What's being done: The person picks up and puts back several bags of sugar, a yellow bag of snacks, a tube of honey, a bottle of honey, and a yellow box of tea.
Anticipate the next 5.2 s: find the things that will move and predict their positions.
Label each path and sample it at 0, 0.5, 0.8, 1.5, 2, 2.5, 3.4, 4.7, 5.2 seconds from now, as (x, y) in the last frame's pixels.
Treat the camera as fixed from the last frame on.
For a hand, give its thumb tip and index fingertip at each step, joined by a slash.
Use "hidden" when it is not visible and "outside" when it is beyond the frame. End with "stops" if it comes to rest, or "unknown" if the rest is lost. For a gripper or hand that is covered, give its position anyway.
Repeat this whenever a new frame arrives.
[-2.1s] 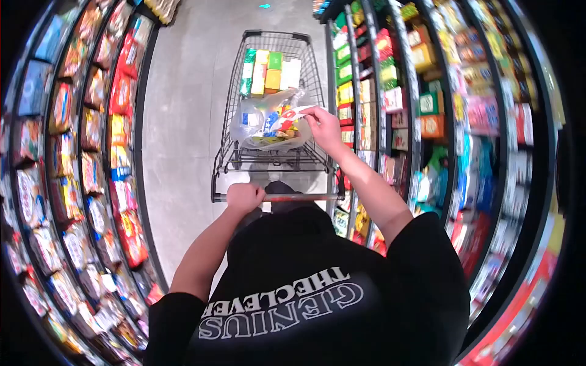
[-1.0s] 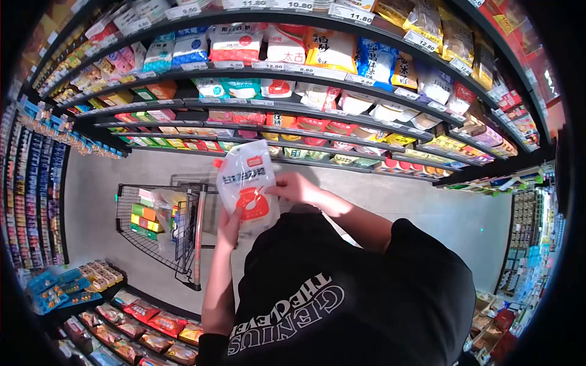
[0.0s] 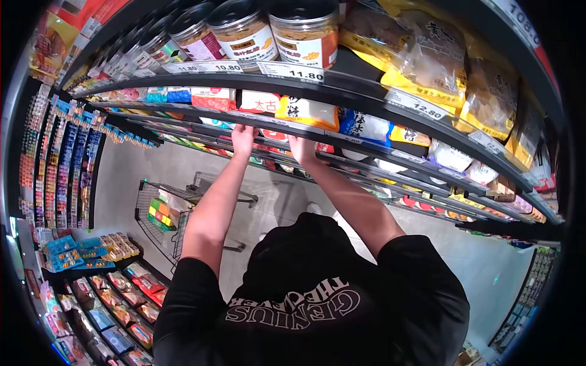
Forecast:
blue and white sugar bag: (193, 227) (193, 227) (193, 227) (193, 227) (193, 227) (193, 227) (193, 227) (193, 224) (174, 229)
left hand: (251, 120)/(252, 119) (248, 131)/(250, 129) (220, 194)/(224, 191) (185, 260)/(191, 263) (188, 261)/(194, 265) (187, 262)/(193, 264) (187, 260)/(190, 259) (189, 223)/(188, 222) (172, 236)/(173, 233)
right hand: (287, 130)/(289, 126) (286, 134)/(289, 130) (285, 153)/(287, 144) (94, 346)/(90, 350) (97, 344)/(92, 346) (94, 337)/(90, 338) (183, 237)/(183, 232) (184, 242)/(191, 232) (181, 243)/(188, 232)

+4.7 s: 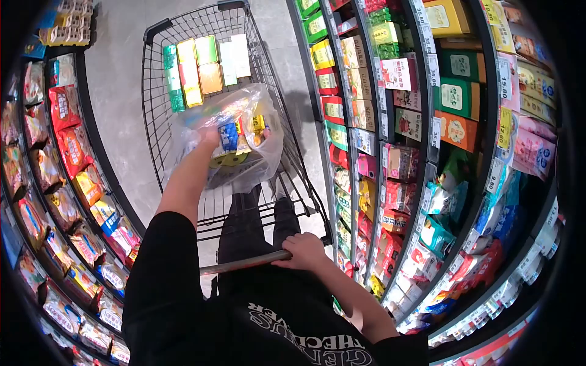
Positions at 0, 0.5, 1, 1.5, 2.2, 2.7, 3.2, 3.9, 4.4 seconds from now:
black wire shopping cart: (224, 137) (223, 143) (233, 161) (233, 161) (233, 161) (234, 132) (227, 82) (230, 66) (241, 75)
blue and white sugar bag: (223, 137) (210, 151) (285, 293) (391, 325) (418, 320) (417, 283) (470, 256) (496, 239) (498, 242)
left hand: (219, 132)/(215, 123) (198, 160)/(202, 155) (260, 320)/(265, 315) (386, 336)/(396, 323) (324, 276)/(315, 268) (293, 235)/(276, 237) (296, 176)/(277, 179) (295, 162)/(274, 167) (298, 173)/(279, 171)
right hand: (276, 263)/(290, 251) (274, 265)/(291, 251) (318, 297)/(341, 266) (382, 323)/(395, 306) (408, 318)/(425, 305) (409, 283)/(419, 268) (459, 260)/(463, 248) (493, 238)/(498, 239) (492, 233)/(493, 231)

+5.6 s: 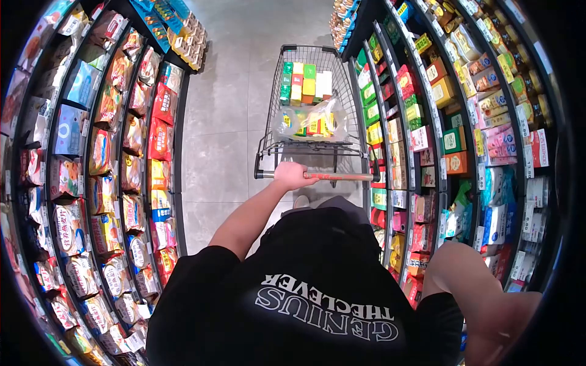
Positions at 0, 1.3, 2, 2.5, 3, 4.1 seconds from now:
black wire shopping cart: (309, 112) (311, 69) (309, 45) (307, 37) (298, 31) (304, 36)
yellow squeeze tube with blue cap: hidden hidden hidden hidden (297, 60) (325, 20)
left hand: (317, 181)/(299, 179) (314, 125)/(296, 125) (312, 89)/(300, 88) (306, 46)/(306, 49) (300, 68)/(301, 67) (314, 7)/(316, 7)

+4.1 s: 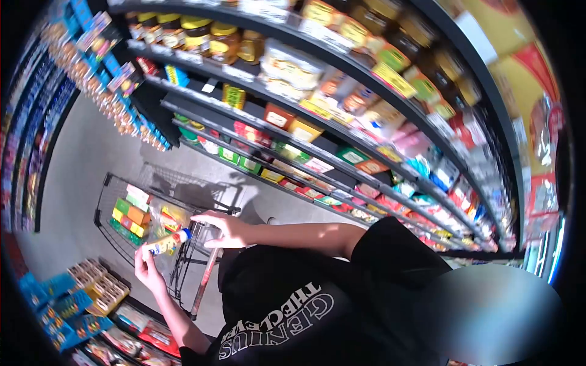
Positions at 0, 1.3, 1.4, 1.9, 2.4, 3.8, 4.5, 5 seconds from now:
black wire shopping cart: (157, 233) (157, 233) (157, 233) (162, 237) (163, 240) (171, 248) stops
yellow squeeze tube with blue cap: (167, 243) (386, 177) (403, 162) (393, 127) stops
left hand: (147, 251)/(145, 244) (297, 205)/(295, 189) (264, 212)/(261, 202) (215, 242)/(216, 246) (218, 243)/(217, 247) (227, 256)/(224, 262) (227, 262)/(226, 267) (227, 260)/(225, 262)
right hand: (209, 244)/(194, 218) (366, 179)/(377, 167) (387, 157)/(398, 148) (380, 132)/(394, 130) (385, 129)/(393, 129) (385, 133)/(400, 125) (382, 148)/(405, 137) (261, 256)/(251, 249)

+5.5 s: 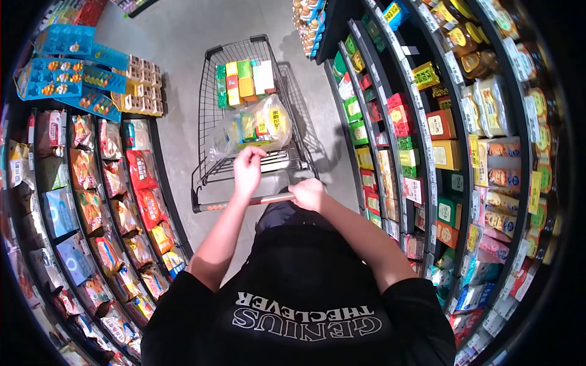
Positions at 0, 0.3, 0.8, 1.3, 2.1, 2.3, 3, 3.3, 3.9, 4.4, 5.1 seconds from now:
black wire shopping cart: (249, 121) (246, 122) (251, 115) (256, 103) (247, 95) stops
honey bottle with yellow cap: hidden hidden hidden (270, 136) (232, 120) (254, 132) (370, 146) (382, 145) (449, 89) (470, 61) (473, 63)
left hand: (256, 156)/(263, 156) (263, 147)/(266, 147) (277, 155)/(273, 156) (273, 132)/(272, 130) (215, 133)/(224, 120) (215, 153)/(231, 133) (384, 148)/(387, 113) (408, 146)/(406, 122) (333, 145)/(328, 136) (281, 154)/(275, 161) (280, 155)/(277, 160)
right hand: (295, 200)/(295, 193) (293, 211)/(296, 207) (292, 216)/(292, 213) (296, 203)/(297, 199) (275, 152)/(270, 141) (295, 103)/(270, 112) (377, 135)/(351, 173) (424, 140)/(398, 128) (456, 89)/(462, 84) (467, 63)/(480, 64) (461, 59)/(485, 70)

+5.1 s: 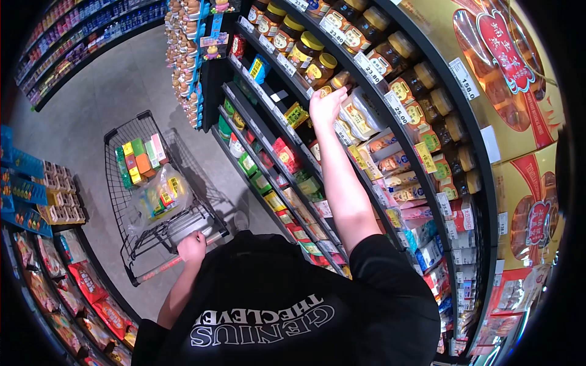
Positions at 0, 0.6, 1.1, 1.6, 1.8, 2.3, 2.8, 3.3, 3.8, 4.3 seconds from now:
black wire shopping cart: (156, 190) (152, 197) (160, 206) (165, 201) (164, 200) (169, 202) (171, 209) stops
pink and white squeeze tube: hidden hidden hidden hidden hidden (191, 212) (168, 230) (284, 258) (359, 233) (385, 249)
left hand: (200, 233)/(199, 237) (205, 239)/(205, 242) (183, 221)/(185, 222) (202, 220)/(201, 214) (204, 218)/(204, 214) (199, 212)/(198, 213) (172, 230)/(164, 231) (280, 258)/(277, 239) (358, 236)/(357, 225) (387, 255)/(390, 245)
right hand: (319, 92)/(343, 89) (222, 225)/(225, 212) (236, 245)/(235, 236) (240, 249)/(238, 241) (240, 248)/(238, 240) (241, 248)/(239, 240) (240, 245)/(237, 233) (298, 259)/(283, 249) (364, 245)/(356, 237) (379, 264)/(375, 251)

